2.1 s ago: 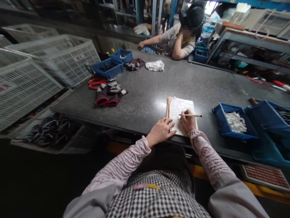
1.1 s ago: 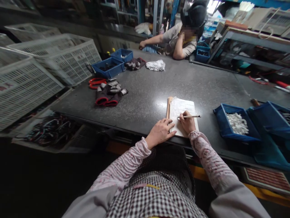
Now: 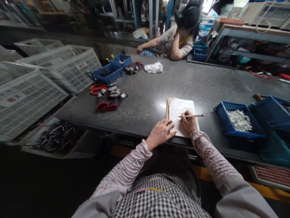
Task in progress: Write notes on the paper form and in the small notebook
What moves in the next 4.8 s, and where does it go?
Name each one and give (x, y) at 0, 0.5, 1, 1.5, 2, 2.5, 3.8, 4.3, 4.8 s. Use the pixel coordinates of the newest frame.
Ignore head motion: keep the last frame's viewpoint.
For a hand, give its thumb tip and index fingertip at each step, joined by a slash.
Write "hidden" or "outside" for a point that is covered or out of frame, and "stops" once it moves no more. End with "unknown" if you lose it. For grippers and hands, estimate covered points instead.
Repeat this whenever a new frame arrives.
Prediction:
pen: (191, 116) (201, 120) (203, 120) (199, 121) (208, 120) (207, 119) (206, 120) (203, 119) (202, 120)
left hand: (176, 133)/(174, 126) (175, 132)/(173, 125) (173, 130)/(171, 125) (171, 129)/(171, 125) (172, 129)/(172, 125) (173, 128)/(172, 124) (171, 128)/(170, 126) (170, 127)/(168, 127) (169, 127)/(167, 128)
right hand: (182, 113)/(183, 118) (204, 109)/(201, 105) (193, 114)/(193, 110) (195, 115)/(194, 112) (198, 113)/(197, 111) (197, 114)/(197, 111) (196, 114)/(196, 111) (195, 114)/(194, 111) (195, 115)/(193, 112)

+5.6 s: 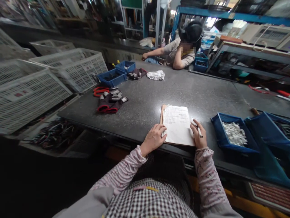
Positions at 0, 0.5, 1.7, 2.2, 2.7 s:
pen: (199, 131) (198, 131) (196, 131) (189, 128) (191, 129)
paper form pad: (177, 124) (176, 124) (174, 122) (171, 122) (176, 123)
left hand: (166, 134)/(167, 130) (165, 134)/(164, 127) (160, 134)/(164, 125) (160, 134)/(162, 124) (165, 139)/(166, 131)
right hand: (190, 125)/(192, 120) (189, 126)/(191, 122) (190, 124)/(186, 120) (182, 123)/(184, 120) (185, 124)/(188, 120)

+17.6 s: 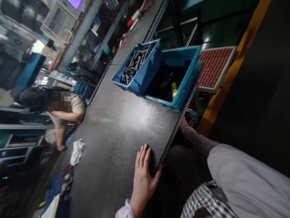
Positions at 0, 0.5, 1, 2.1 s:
small blue plastic bin: hidden (186, 119) (215, 141) (151, 112)
left hand: (158, 164)/(151, 149) (160, 158)/(152, 144) (154, 154)/(148, 138) (141, 161)/(147, 151)

